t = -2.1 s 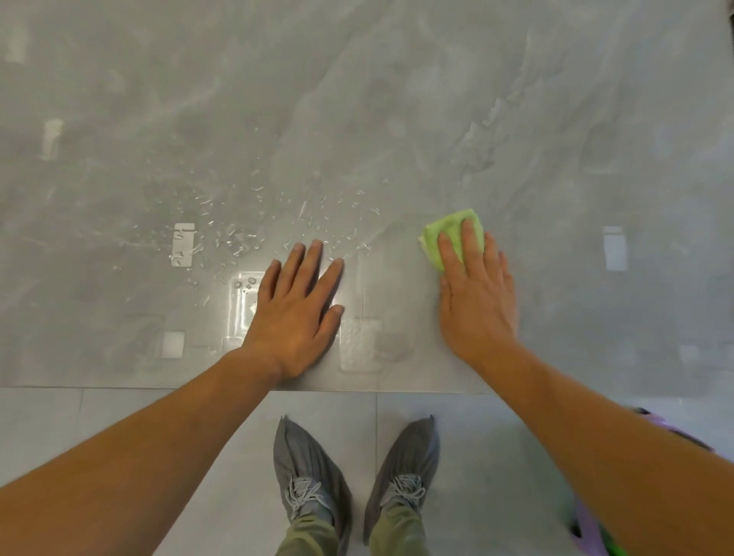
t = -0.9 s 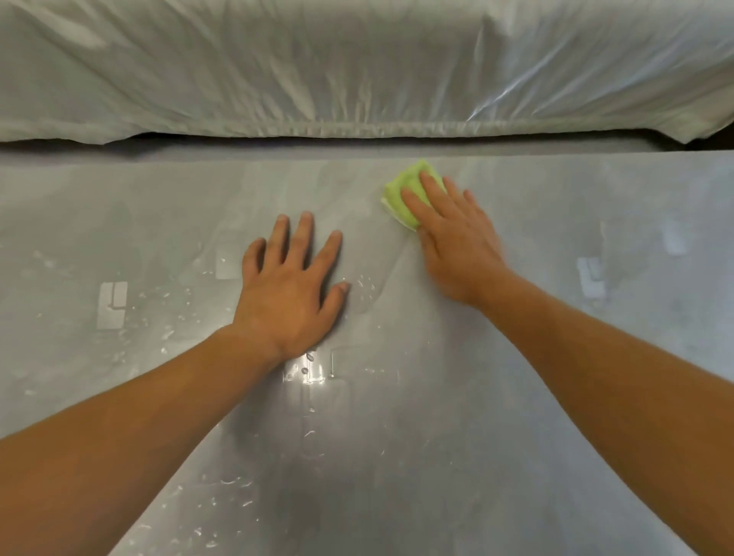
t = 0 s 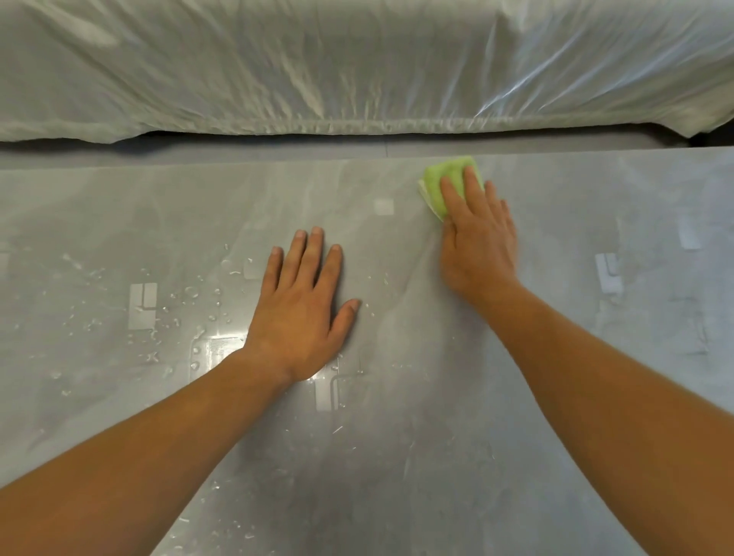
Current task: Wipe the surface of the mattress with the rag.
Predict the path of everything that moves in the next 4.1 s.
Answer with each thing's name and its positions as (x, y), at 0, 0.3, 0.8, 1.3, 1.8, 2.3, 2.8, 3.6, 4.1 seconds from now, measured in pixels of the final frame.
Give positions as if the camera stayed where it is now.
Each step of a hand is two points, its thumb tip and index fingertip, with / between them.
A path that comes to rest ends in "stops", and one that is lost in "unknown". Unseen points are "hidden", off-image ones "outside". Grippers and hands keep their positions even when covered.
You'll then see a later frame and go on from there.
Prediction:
green rag: (450, 186) (425, 233) (459, 248) (429, 318) (388, 302) (438, 289) (427, 383) (369, 410) (440, 424)
left hand: (353, 296)/(334, 243) (360, 297)/(339, 244) (344, 327)/(326, 281) (353, 357)/(325, 302) (349, 361)/(327, 303) (334, 395)/(314, 335) (332, 429)/(314, 364) (319, 451)/(297, 379) (347, 525)/(321, 446)
right hand: (454, 228)/(444, 180) (446, 276)/(424, 231) (459, 297)/(457, 241) (442, 374)/(425, 318) (412, 348)/(381, 302) (454, 339)/(433, 288) (429, 442)/(421, 376) (386, 461)/(364, 411) (457, 477)/(438, 420)

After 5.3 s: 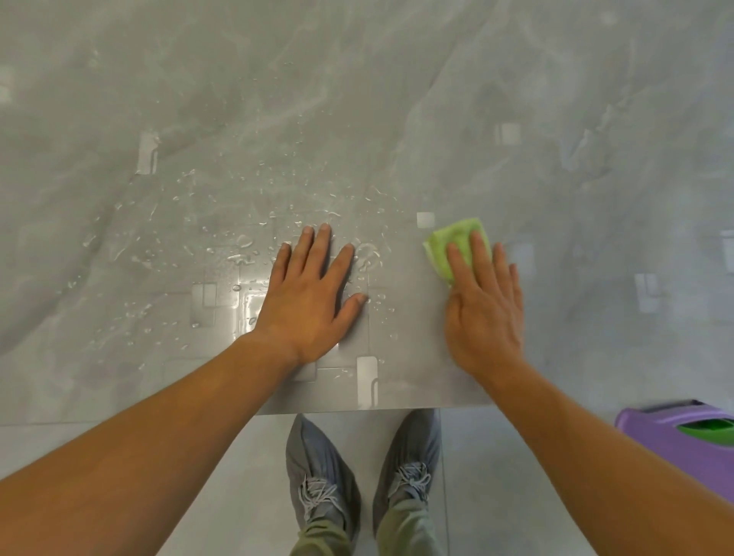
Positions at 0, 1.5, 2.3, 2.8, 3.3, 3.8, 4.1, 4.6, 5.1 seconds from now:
green rag: (456, 248) (436, 320) (410, 152) outside (312, 6) outside (309, 40) (357, 39) (343, 27)
left hand: (361, 288)/(348, 238) (358, 346)/(344, 301) (301, 172)/(293, 133) (279, 66)/(271, 34) (273, 56)/(270, 29) (262, 77)/(255, 59) (266, 86)/(254, 57) (258, 91)/(245, 64) (257, 96)/(248, 77)
right hand: (462, 298)/(455, 246) (446, 367)/(430, 325) (409, 200)/(407, 149) (374, 29)/outside (331, 41)/(311, 11) (370, 38)/(359, 1) (333, 78)/(309, 44) (368, 85)/(352, 40) (351, 68)/(342, 25)

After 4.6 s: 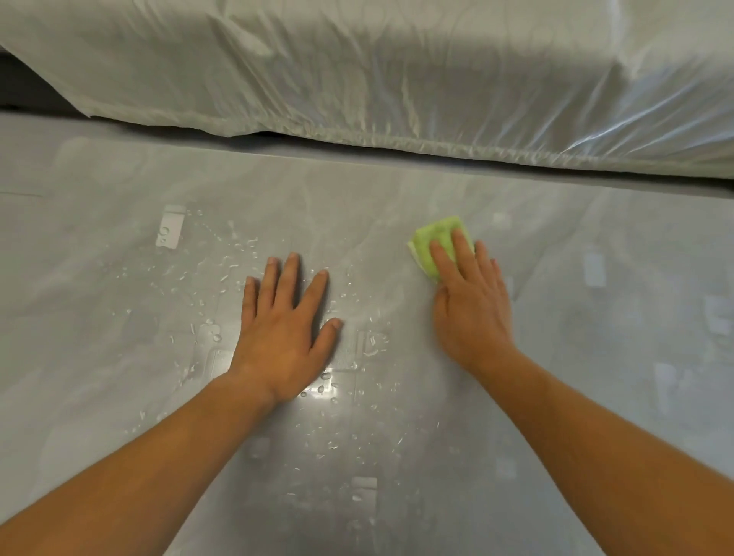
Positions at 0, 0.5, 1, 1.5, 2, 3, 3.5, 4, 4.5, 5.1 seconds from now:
green rag: (440, 245) (427, 232) (380, 217) (341, 297) (389, 326) (320, 277) (330, 396) (411, 420) (379, 490) (287, 400)
left hand: (336, 315)/(321, 267) (334, 321)/(322, 279) (324, 333)/(299, 274) (305, 358)/(291, 301) (290, 368)/(292, 312) (266, 386)/(265, 330) (278, 458)/(271, 393) (287, 498)/(274, 429) (286, 514)/(277, 437) (240, 519)/(248, 450)
right hand: (447, 292)/(435, 245) (430, 272)/(425, 227) (382, 260)/(374, 211) (355, 342)/(337, 297) (400, 378)/(389, 324) (331, 329)/(318, 278) (361, 445)/(327, 395) (421, 485)/(408, 416) outside/(374, 487) (313, 448)/(285, 405)

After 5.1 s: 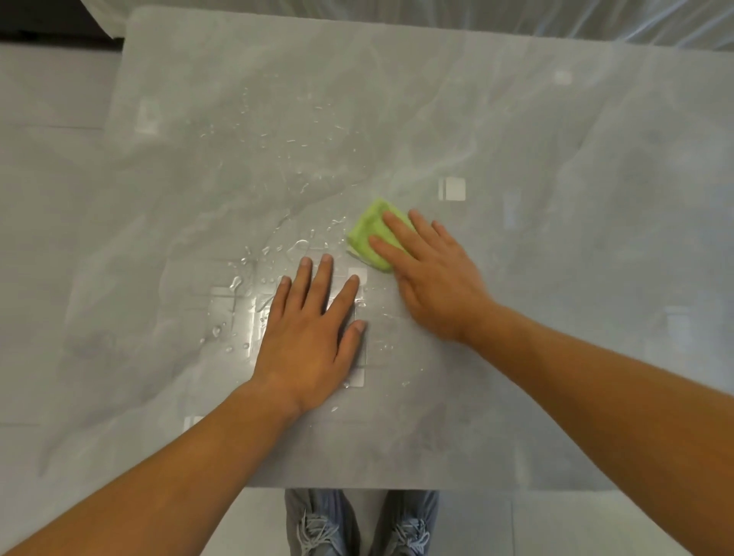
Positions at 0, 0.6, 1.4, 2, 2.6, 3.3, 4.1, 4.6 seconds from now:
green rag: (380, 234) (462, 290) (498, 355) (391, 400) (365, 351) (295, 381) (301, 323) (346, 212)
left hand: (359, 316)/(352, 271) (353, 348)/(348, 297) (360, 406)/(346, 344) (343, 413)/(337, 353) (251, 406)/(256, 354) (232, 392)/(230, 335) (218, 318)/(221, 290) (256, 170)/(253, 133)
right hand: (406, 275)/(378, 240) (463, 343)/(457, 288) (497, 413)/(496, 353) (403, 456)/(390, 403) (376, 403)/(361, 352) (317, 425)/(289, 381) (317, 370)/(294, 324) (361, 254)/(346, 212)

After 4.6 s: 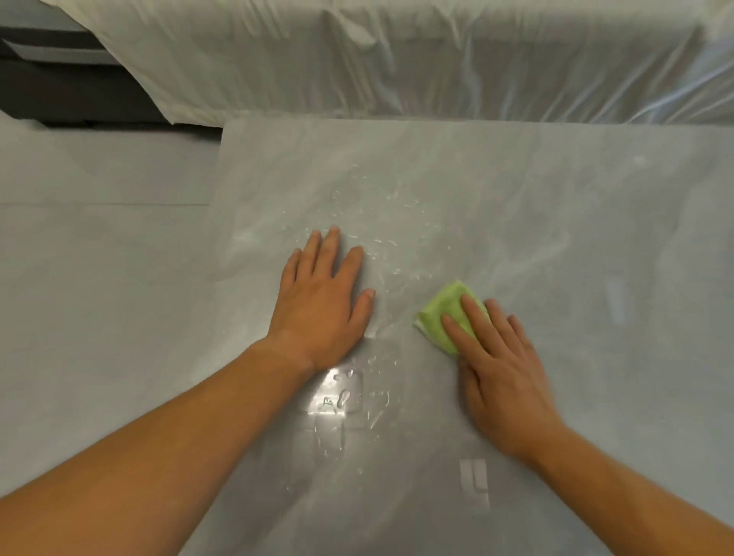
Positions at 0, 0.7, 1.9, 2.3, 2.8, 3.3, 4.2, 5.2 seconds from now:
green rag: (450, 315) (443, 192) (373, 156) (370, 167) (388, 173) (390, 211) (373, 322) (368, 417)
left hand: (369, 286)/(356, 241) (369, 237)/(361, 213) (341, 202)/(328, 168) (325, 226)/(311, 186) (318, 238)/(304, 202) (326, 288)/(313, 251) (311, 364)/(302, 312) (297, 439)/(289, 370)
right hand: (470, 360)/(450, 314) (450, 237)/(439, 194) (393, 189)/(371, 162) (385, 198)/(367, 173) (405, 207)/(387, 178) (404, 258)/(387, 212) (384, 378)/(366, 322) (390, 467)/(362, 418)

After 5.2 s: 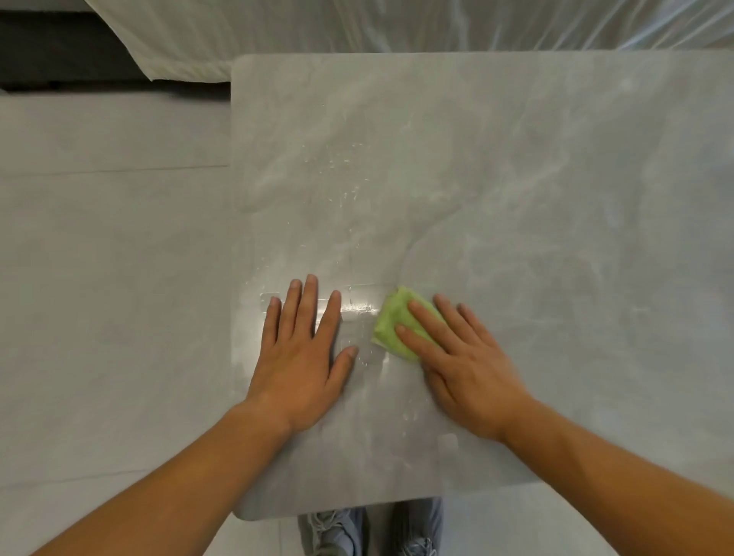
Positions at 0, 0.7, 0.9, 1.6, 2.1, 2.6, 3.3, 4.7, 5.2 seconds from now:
green rag: (406, 322) (407, 305) (396, 378) (397, 394) (368, 304) (384, 177) (344, 65) (362, 133) (338, 234)
left hand: (351, 340)/(333, 286) (344, 361)/(338, 306) (344, 379)/(330, 323) (331, 390)/(333, 339) (321, 312)/(310, 263) (307, 183)/(286, 140) (304, 158)/(287, 128) (299, 199)/(287, 160) (292, 220)/(279, 182)
right hand: (430, 362)/(403, 322) (422, 352)/(403, 305) (431, 416)/(394, 377) (389, 444)/(392, 390) (377, 346)/(364, 305) (397, 217)/(380, 178) (357, 108)/(337, 69) (375, 173)/(360, 134) (362, 272)/(331, 227)

